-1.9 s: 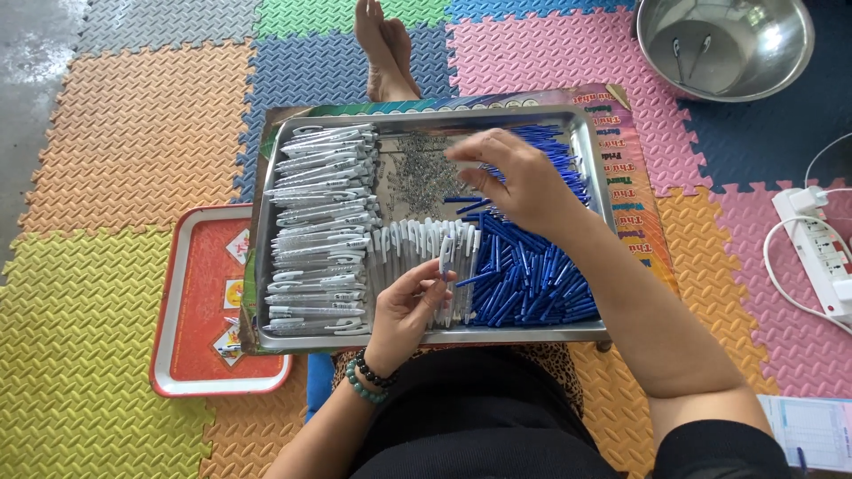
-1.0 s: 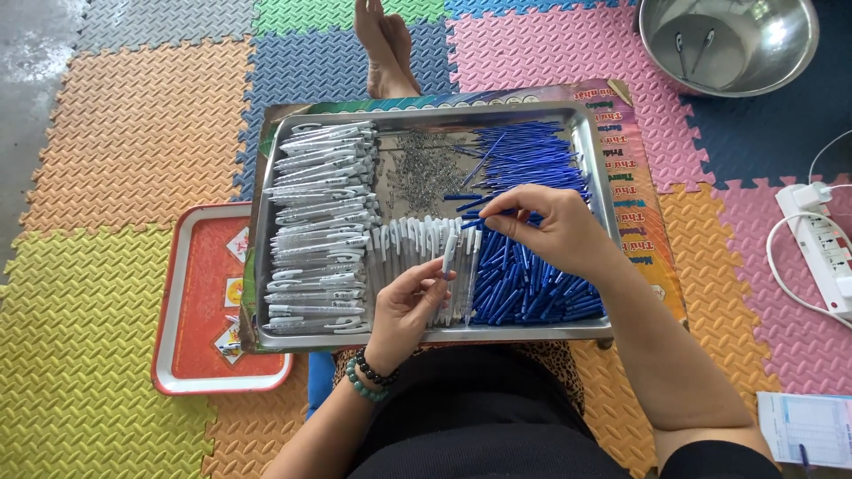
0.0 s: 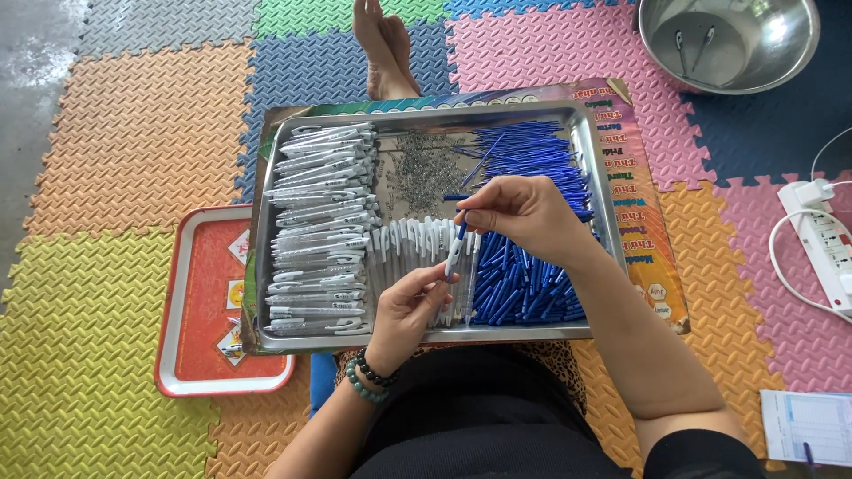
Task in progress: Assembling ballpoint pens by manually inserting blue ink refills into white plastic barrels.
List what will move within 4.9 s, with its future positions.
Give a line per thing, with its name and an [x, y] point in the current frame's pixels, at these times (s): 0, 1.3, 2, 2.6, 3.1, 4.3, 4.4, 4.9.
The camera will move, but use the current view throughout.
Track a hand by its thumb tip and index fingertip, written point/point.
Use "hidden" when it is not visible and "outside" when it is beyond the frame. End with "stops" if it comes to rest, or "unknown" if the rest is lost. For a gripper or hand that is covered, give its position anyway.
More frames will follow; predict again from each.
white pen barrel: [451, 266] [354, 272] [230, 341] [255, 363] stops
white pen barrel: hidden hidden hidden hidden [399, 259] [452, 261] [452, 261] [444, 266]
left hand: [444, 286]/[450, 261] [364, 296]/[345, 269] [239, 334]/[232, 338] [425, 285]/[405, 262] [421, 278]/[401, 251] [452, 296]/[449, 258] stops
right hand: [467, 220]/[463, 210] [479, 193]/[471, 178] [472, 187]/[475, 186] [471, 199]/[477, 197] [469, 206]/[467, 203] [475, 215]/[465, 217] [474, 220]/[464, 223] [490, 165]/[488, 165]

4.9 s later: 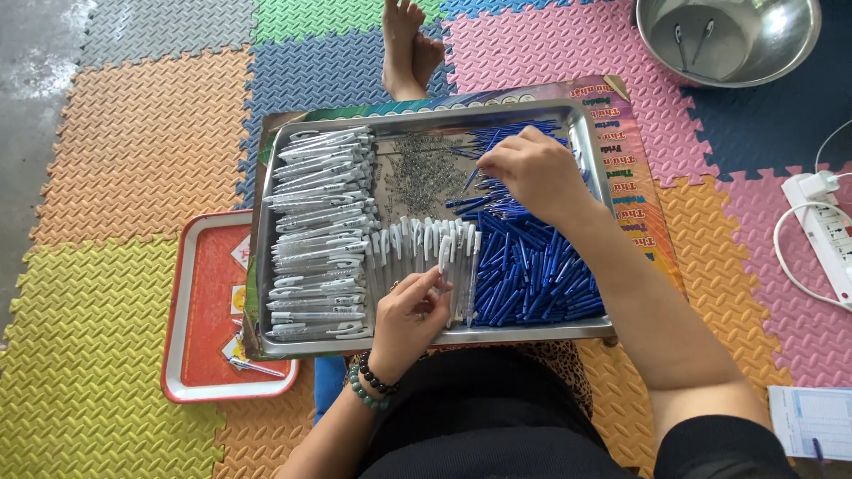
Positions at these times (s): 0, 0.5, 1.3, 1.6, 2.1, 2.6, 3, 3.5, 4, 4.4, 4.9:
thin blue ink refill: [474, 174] [463, 172] [466, 192] [463, 206] hidden hidden hidden hidden hidden hidden hidden
blue pen plunger: hidden hidden hidden hidden [466, 207] [477, 200] [465, 205] [464, 215] [460, 219] [461, 227] [457, 235]
right hand: [485, 166]/[483, 166] [476, 158]/[467, 164] [463, 204]/[462, 206] [463, 208]/[452, 219] [473, 198]/[480, 197] [490, 202]/[482, 193] [463, 217]/[461, 171] [464, 226]/[463, 184] [461, 226]/[456, 199] [465, 222]/[456, 211] [465, 228]/[454, 227]

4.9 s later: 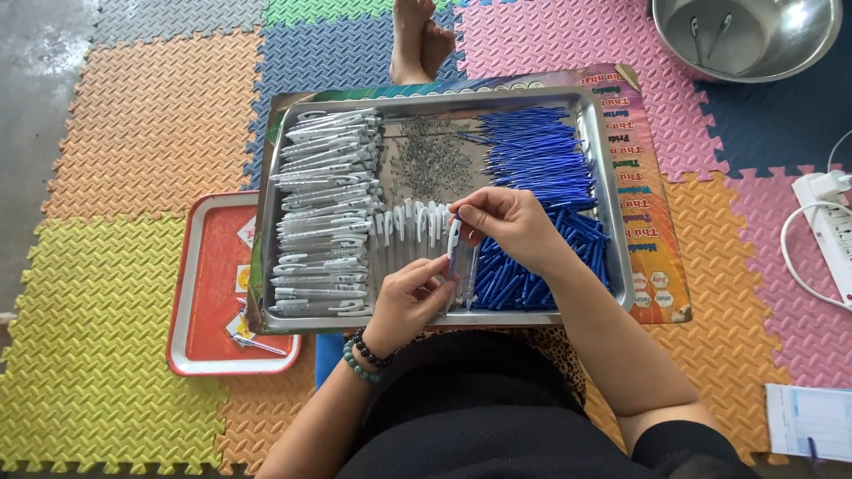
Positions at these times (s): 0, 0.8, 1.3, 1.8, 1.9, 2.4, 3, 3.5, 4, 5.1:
white pen barrel: [451, 250] [417, 254] [236, 325] [261, 344] [270, 350] stops
white pen barrel: hidden hidden hidden hidden hidden [414, 229] [424, 239] [428, 253] [430, 255] [451, 258]
left hand: [453, 285]/[452, 252] [425, 285]/[420, 253] [240, 318]/[230, 312] [239, 271]/[226, 240] [358, 257]/[357, 240] [420, 249]/[410, 223] [428, 248]/[417, 226] [432, 262]/[425, 240] [433, 269]/[426, 242] [453, 280]/[446, 248]
right hand: [465, 210]/[455, 209] [478, 190]/[470, 177] [476, 184]/[477, 183] [468, 183]/[470, 190] [464, 184]/[465, 190] [463, 177]/[464, 183] [465, 183]/[467, 187] [461, 189]/[472, 184] [475, 184]/[472, 181] [457, 233]/[456, 226]

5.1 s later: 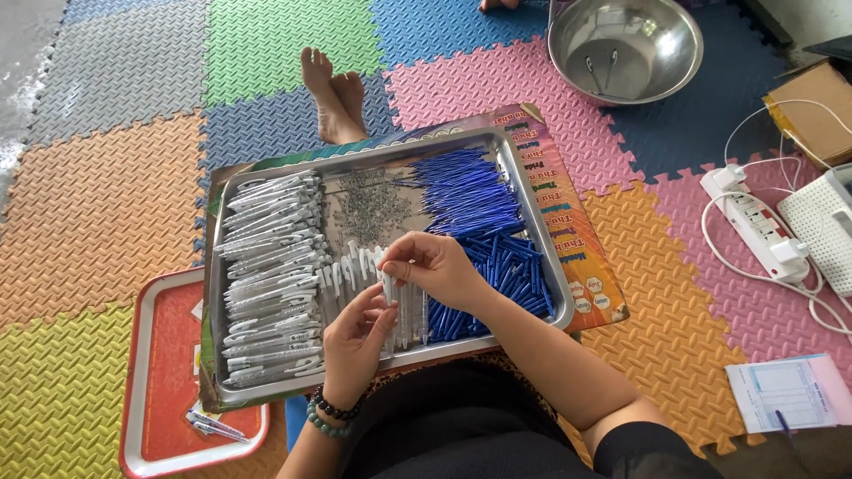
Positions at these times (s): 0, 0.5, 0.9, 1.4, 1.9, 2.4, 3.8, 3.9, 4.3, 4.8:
white pen barrel: [390, 295] [383, 292] [384, 295] [394, 294] [396, 294] [402, 300] [375, 301] [375, 301] [383, 295] [365, 306]
thin blue ink refill: hidden hidden [458, 219] [412, 242] [406, 250] [409, 264] hidden hidden hidden hidden
left hand: [396, 317]/[384, 287] [392, 316]/[377, 285] [392, 316]/[379, 287] [396, 311]/[388, 280] [398, 312]/[392, 281] [402, 323]/[400, 288] [389, 317]/[355, 268] [389, 316]/[356, 268] [395, 317]/[355, 262] [379, 320]/[328, 270]
right hand: [388, 270]/[386, 264] [469, 213]/[463, 204] [463, 212]/[466, 211] [410, 237]/[408, 235] [407, 253]/[398, 255] [415, 268]/[414, 270] [437, 247]/[441, 243] [442, 254]/[443, 242] [439, 265]/[442, 247] [449, 266]/[468, 251]

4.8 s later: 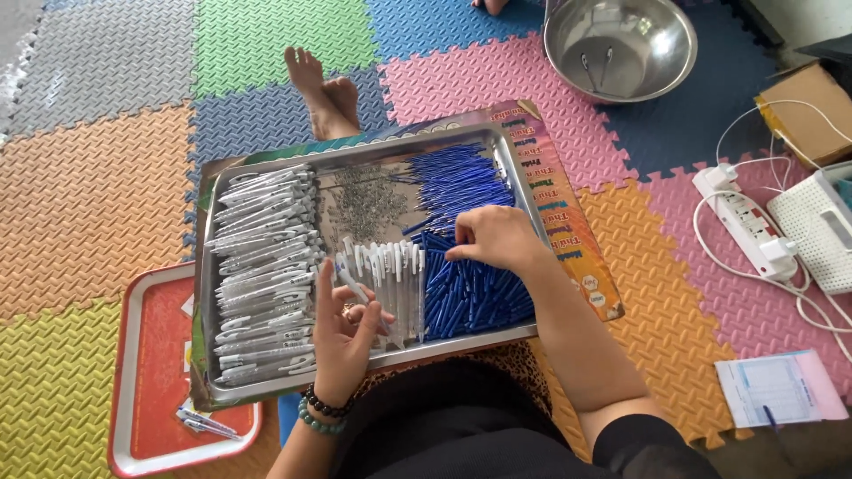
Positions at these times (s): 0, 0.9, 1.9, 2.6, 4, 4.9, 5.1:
white pen barrel: [363, 297] [377, 302] [396, 291] [399, 287] [394, 284] [369, 291] [118, 327]
blue pen plunger: hidden hidden [418, 229] [407, 236] [400, 245] hidden hidden
left hand: [378, 311]/[326, 260] [383, 306]/[347, 263] [398, 302]/[392, 271] [401, 304]/[398, 269] [396, 305]/[394, 274] [376, 311]/[371, 281] [152, 331]/[116, 322]
right hand: [448, 258]/[467, 243] [465, 254]/[475, 244] [422, 217]/[417, 198] [413, 228]/[405, 209] [404, 236]/[396, 230] [411, 227]/[401, 213] [427, 216]/[420, 207]

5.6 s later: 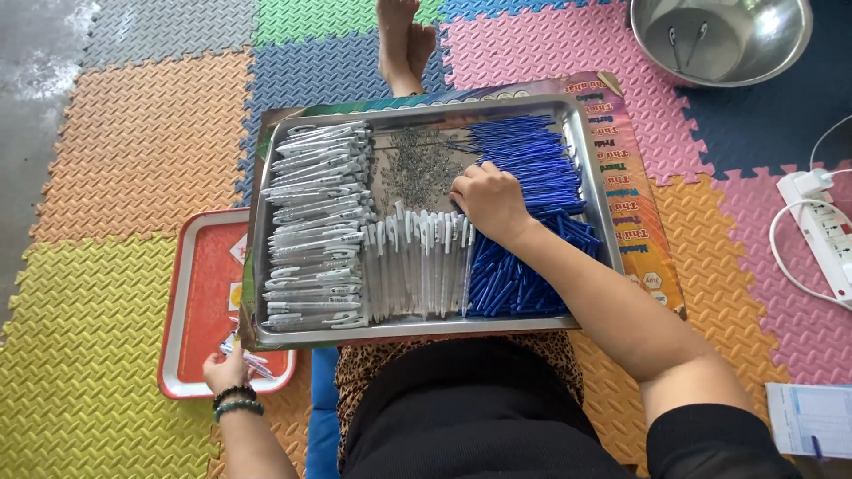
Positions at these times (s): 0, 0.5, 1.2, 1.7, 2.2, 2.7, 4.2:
white pen barrel: [234, 342] [254, 361] stops
left hand: [216, 308]/[200, 300] [385, 271]/[370, 254] [430, 259]/[420, 231] [435, 265]/[430, 237] stops
right hand: [451, 191]/[452, 192] [459, 191]/[458, 190] [455, 193]/[447, 188] [444, 217]/[438, 215] [444, 219]/[436, 217] [450, 230]/[442, 229] [458, 196]/[452, 203]

